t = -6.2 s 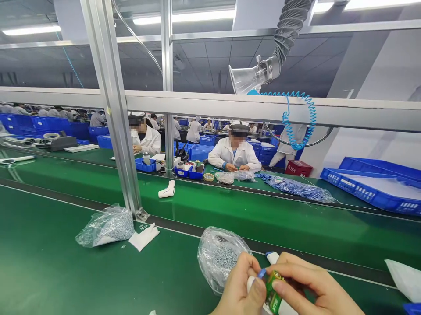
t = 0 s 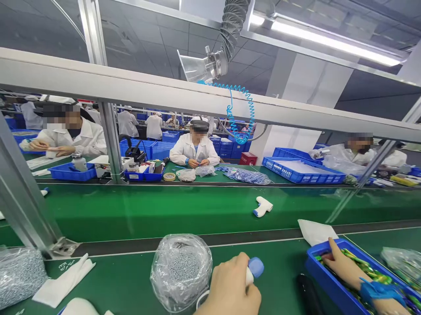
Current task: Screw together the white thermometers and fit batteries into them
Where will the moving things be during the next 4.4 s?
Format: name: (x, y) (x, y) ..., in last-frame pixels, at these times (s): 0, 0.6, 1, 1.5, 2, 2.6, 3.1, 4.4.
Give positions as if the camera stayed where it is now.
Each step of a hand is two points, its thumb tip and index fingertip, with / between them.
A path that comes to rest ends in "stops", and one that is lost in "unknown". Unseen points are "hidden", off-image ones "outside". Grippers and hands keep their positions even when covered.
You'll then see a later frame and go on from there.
white thermometer with blue battery cap: (245, 278) (234, 292) (230, 299) (226, 302) (224, 304) (220, 300) (225, 307) (219, 310)
green battery: hidden (292, 240) (237, 261) (238, 266) (238, 266) (223, 267) (231, 278) hidden
purple battery: hidden (302, 245) (249, 260) (256, 264) (259, 260) (235, 283) (230, 261) hidden
left hand: (247, 287)/(249, 275) (238, 246)/(243, 252) (229, 253)/(241, 251) (223, 251)/(237, 246) (228, 257)/(239, 246) (207, 240)/(229, 238) (221, 254)/(237, 248) (218, 248)/(242, 245)
right hand: (317, 243)/(318, 244) (300, 240)/(303, 229) (240, 262)/(240, 253) (244, 261)/(244, 258) (243, 260)/(236, 250) (233, 280)/(222, 281) (232, 260)/(230, 263) (230, 268)/(214, 246)

